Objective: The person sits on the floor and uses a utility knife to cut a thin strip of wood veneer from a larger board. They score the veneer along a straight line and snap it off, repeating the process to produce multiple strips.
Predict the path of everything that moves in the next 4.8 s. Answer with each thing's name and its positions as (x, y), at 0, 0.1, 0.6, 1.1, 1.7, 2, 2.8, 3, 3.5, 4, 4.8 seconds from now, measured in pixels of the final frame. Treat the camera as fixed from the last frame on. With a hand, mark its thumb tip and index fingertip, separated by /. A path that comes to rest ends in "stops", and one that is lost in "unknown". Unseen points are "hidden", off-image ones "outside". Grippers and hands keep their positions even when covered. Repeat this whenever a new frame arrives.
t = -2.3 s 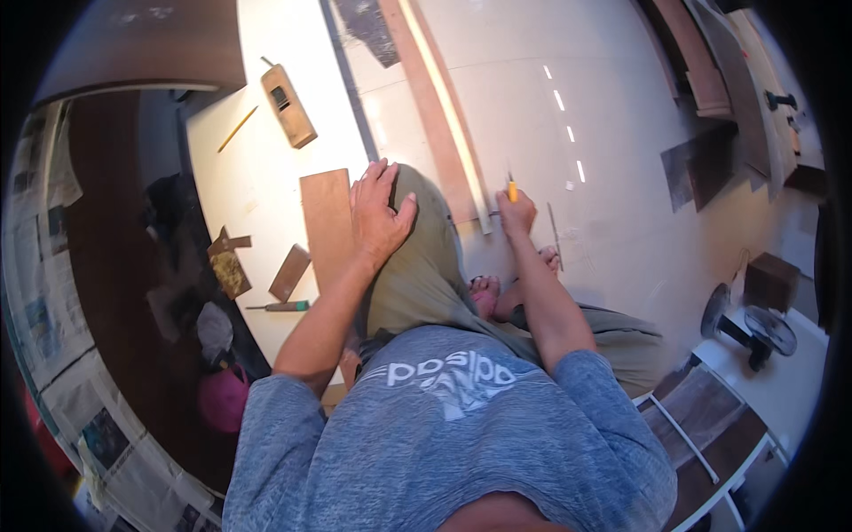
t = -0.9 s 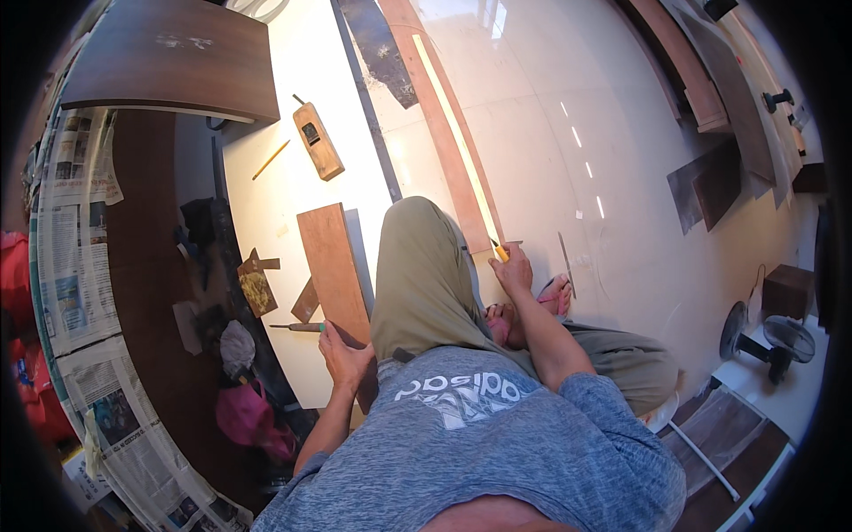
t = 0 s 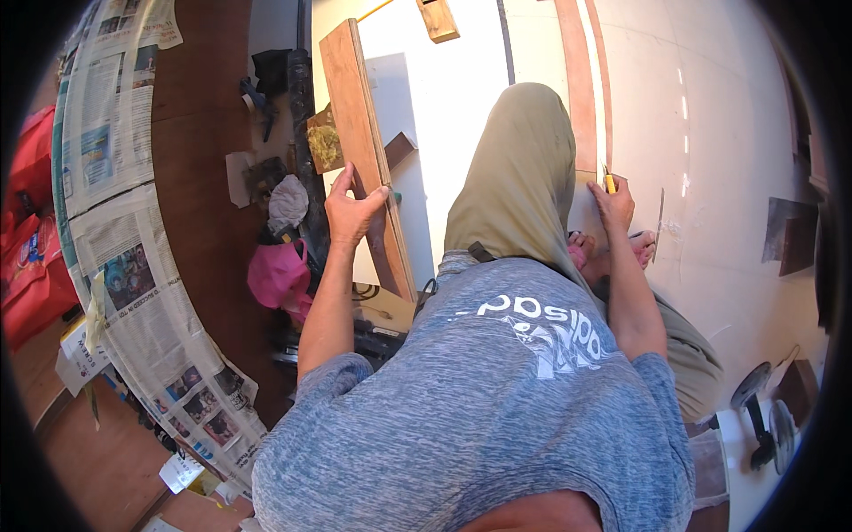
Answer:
plywood plank: (363, 153) (358, 156) (430, 89) (574, 140) (738, 61) (760, 77) hidden hidden hidden hidden (619, 172)
yellow utility knife: (610, 182) (611, 182) (670, 106) (792, 210) (799, 390) (788, 320) (794, 256) (795, 253) (790, 248) (790, 245) (767, 230)
left hand: (384, 190)/(348, 167) (374, 189)/(344, 164) (399, 186)/(396, 113) (456, 142)/(534, 84) outside outside unknown
right hand: (592, 184)/(610, 179) (593, 181)/(612, 180) (661, 87)/(644, 93) (775, 248)/(746, 186) (762, 356)/(783, 316) (766, 271)/(768, 231) (776, 213)/(766, 200) (779, 216)/(767, 201) (773, 213)/(761, 201) (773, 207)/(762, 197) (732, 201)/(788, 172)

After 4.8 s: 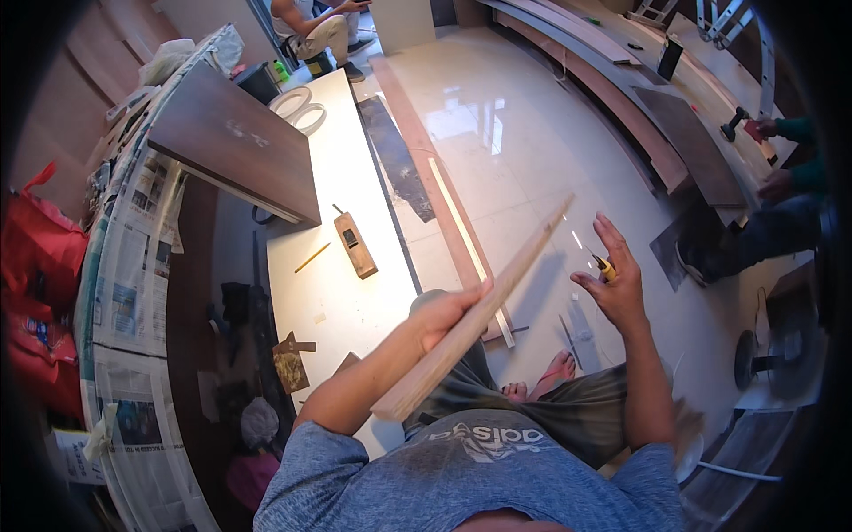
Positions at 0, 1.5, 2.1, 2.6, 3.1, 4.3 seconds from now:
plywood plank: (482, 313) (483, 367) (394, 238) (479, 250) (484, 254) (466, 254)
yellow utility knife: (604, 267) (608, 245) (595, 250) (570, 284) (536, 274) (571, 219)
left hand: (484, 277)/(499, 300) (447, 364)/(475, 369) (372, 284)/(430, 250) (442, 188)/(477, 207) (451, 198)/(488, 216) (438, 183)/(474, 211)
right hand: (573, 277)/(592, 222) (581, 273)/(581, 257) (570, 267)/(579, 246) (553, 276)/(575, 277) (529, 262)/(551, 268) (547, 214)/(572, 227)

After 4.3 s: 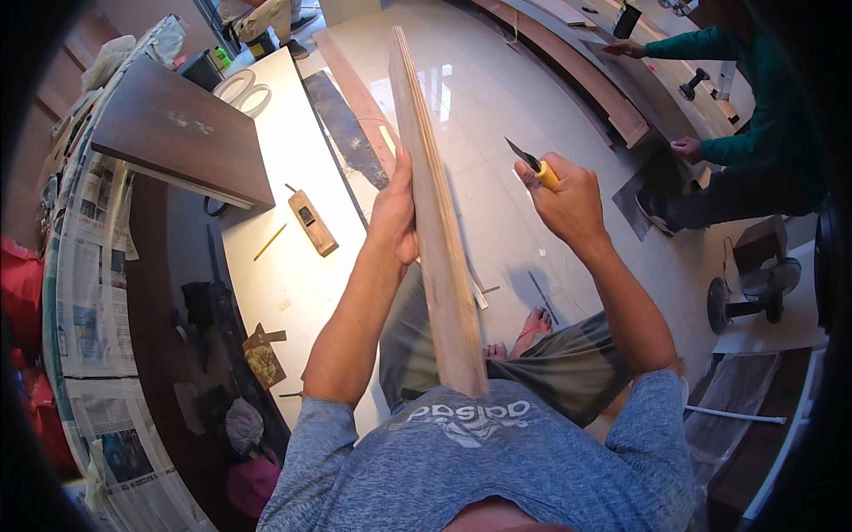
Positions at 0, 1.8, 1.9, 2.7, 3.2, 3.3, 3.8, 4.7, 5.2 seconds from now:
plywood plank: (433, 213) (434, 227) (437, 226) (439, 213) (445, 213) (445, 213) (441, 215) (362, 147) (386, 102)
yellow utility knife: (542, 170) (488, 88) (486, 80) (541, 80) (489, 97) (491, 97) (489, 85) (586, 176) (592, 183)
left hand: (398, 140)/(438, 168) (407, 174)/(443, 201) (408, 174)/(443, 199) (410, 165)/(439, 190) (422, 175)/(451, 210) (423, 177)/(452, 213) (414, 186)/(449, 218) (366, 95)/(387, 102) (365, 51)/(386, 58)
right hand: (516, 166)/(543, 178) (447, 110)/(455, 114) (445, 104)/(459, 108) (517, 88)/(519, 94) (484, 98)/(501, 105) (484, 95)/(504, 102) (500, 71)/(506, 68) (582, 185)/(586, 186) (588, 198)/(586, 198)

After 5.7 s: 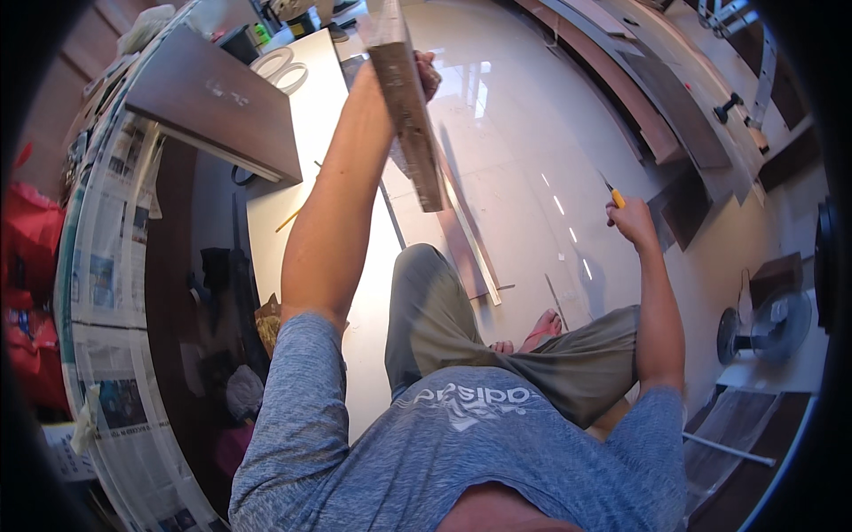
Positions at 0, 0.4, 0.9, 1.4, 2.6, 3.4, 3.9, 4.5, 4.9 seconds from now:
plywood plank: (399, 86) (374, 87) (372, 95) (437, 173) (448, 164) (470, 184) (463, 187) (461, 183) (403, 151)
yellow utility knife: (616, 197) (615, 197) (612, 198) (568, 90) (551, 124) (535, 154) (529, 160) (579, 146) (679, 111)
left hand: (415, 49)/(422, 59) (404, 54)/(418, 59) (420, 60)/(416, 64) (437, 128)/(461, 163) (427, 173)/(437, 175) (437, 208)/(459, 215) (437, 213)/(458, 222) (432, 219)/(453, 226) (394, 172)/(412, 178)
right hand: (612, 211)/(610, 212) (611, 212)/(609, 213) (607, 209)/(607, 212) (539, 94)/(537, 103) (521, 109)/(528, 125) (525, 134)/(549, 153) (526, 140)/(548, 156) (571, 125)/(586, 142) (644, 86)/(635, 99)

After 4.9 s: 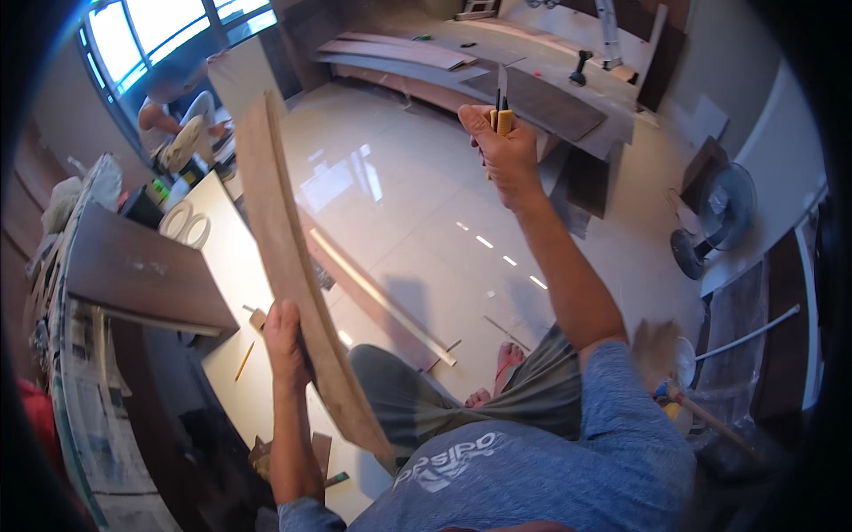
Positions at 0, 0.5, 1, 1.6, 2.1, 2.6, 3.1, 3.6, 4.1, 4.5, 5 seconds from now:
plywood plank: (290, 279) (333, 282) (275, 294) (344, 290) (348, 293) stops
yellow utility knife: (502, 117) (386, 212) (504, 220) (463, 327) (421, 335) (420, 334) (422, 332) (426, 334) (423, 333) stops
left hand: (289, 301)/(309, 298) (325, 311)/(328, 302) (247, 277)/(260, 275) (317, 286)/(331, 294) (324, 294)/(335, 302) (328, 297)/(337, 305) stops
right hand: (458, 117)/(461, 132) (355, 228)/(359, 237) (481, 225)/(484, 227) (449, 329)/(456, 336) (405, 337)/(412, 335) (406, 337)/(412, 335) (408, 337)/(414, 336) (412, 339)/(417, 336) stops

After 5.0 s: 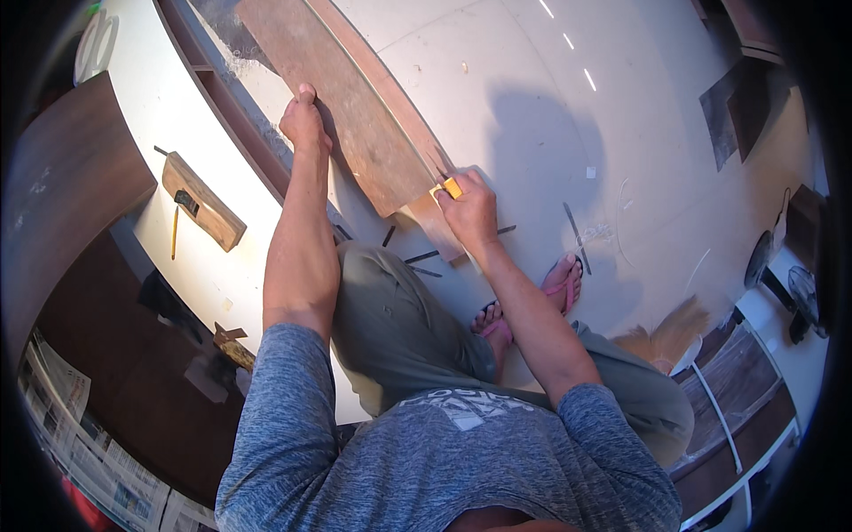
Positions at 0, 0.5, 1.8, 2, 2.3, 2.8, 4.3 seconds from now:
plywood plank: (341, 96) (344, 94) (370, 124) (345, 90) (337, 85) stops
yellow utility knife: (450, 186) (456, 182) (462, 167) (463, 173) stops
right hand: (442, 194)/(444, 181) (441, 190)/(446, 178) (436, 176)/(455, 182) stops

